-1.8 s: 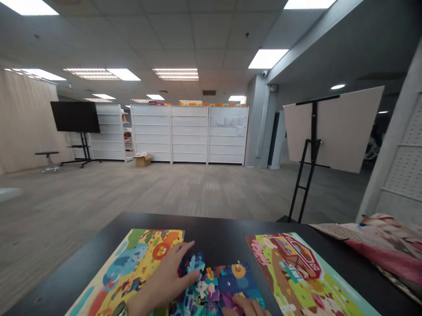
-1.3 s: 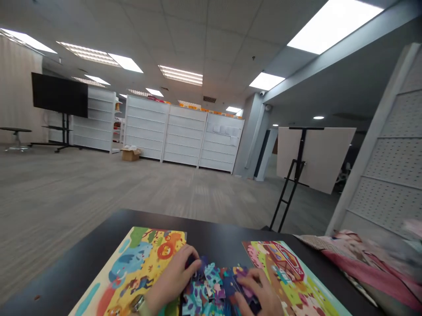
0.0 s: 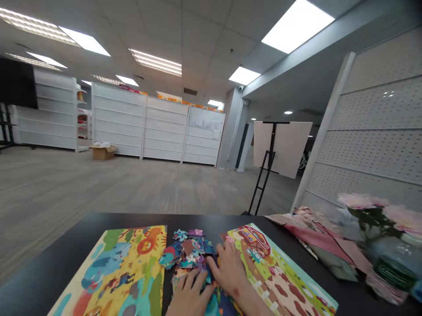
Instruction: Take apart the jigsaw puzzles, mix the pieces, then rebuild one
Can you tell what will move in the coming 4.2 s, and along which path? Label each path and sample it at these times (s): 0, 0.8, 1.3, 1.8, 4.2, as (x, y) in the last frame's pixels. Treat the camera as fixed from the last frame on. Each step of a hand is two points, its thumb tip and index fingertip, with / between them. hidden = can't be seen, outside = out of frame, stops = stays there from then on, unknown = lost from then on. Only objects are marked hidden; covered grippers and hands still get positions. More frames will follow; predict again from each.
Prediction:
blue ocean jigsaw puzzle: (195, 262) (195, 269) (190, 262) (195, 267) (193, 276)
left hand: (212, 303)/(215, 290) (212, 302)/(217, 286) outside/(208, 292) outside/(211, 293) outside/(208, 298)
right hand: (211, 256)/(215, 257) (215, 247)/(224, 261) (215, 275)/(216, 282) (223, 259)/(224, 271) outside/(220, 311)

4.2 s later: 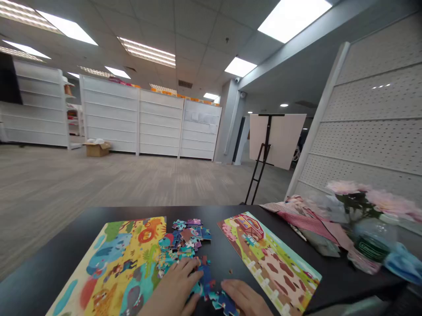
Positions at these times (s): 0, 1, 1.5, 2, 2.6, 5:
blue ocean jigsaw puzzle: (193, 259) (191, 258) (197, 263) (197, 260) (188, 250) (181, 250)
left hand: (195, 298)/(207, 277) (191, 305)/(198, 297) outside unknown
right hand: (237, 302)/(218, 287) (221, 274)/(216, 258) unknown

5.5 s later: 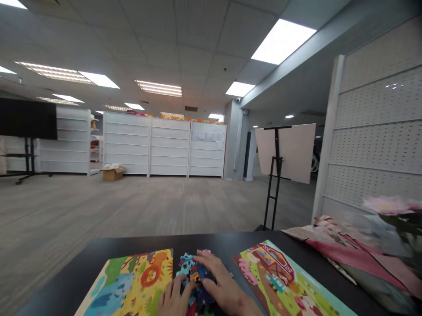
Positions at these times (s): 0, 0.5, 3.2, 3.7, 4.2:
blue ocean jigsaw puzzle: (196, 281) (205, 283) (208, 288) stops
yellow safari animal jigsaw puzzle: (132, 288) (132, 288) (137, 309) (132, 312) (138, 308)
left hand: (188, 308)/(195, 285) (193, 306)/(203, 277) outside/(142, 290) outside/(147, 289) (149, 290)/(146, 294)
right hand: (205, 277)/(197, 256) (216, 270)/(208, 263) outside/(165, 308) (188, 305)/(191, 303) (204, 258)/(205, 256)

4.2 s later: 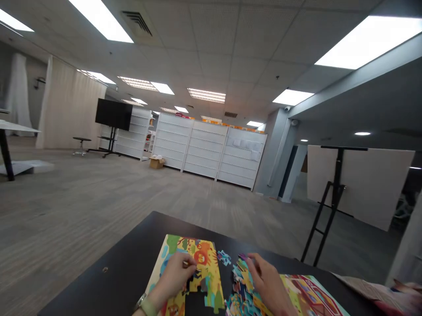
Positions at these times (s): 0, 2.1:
yellow safari animal jigsaw puzzle: (188, 276) (170, 314)
left hand: (200, 266)/(195, 269) outside
right hand: (247, 261)/(245, 261) (266, 275)/(267, 270)

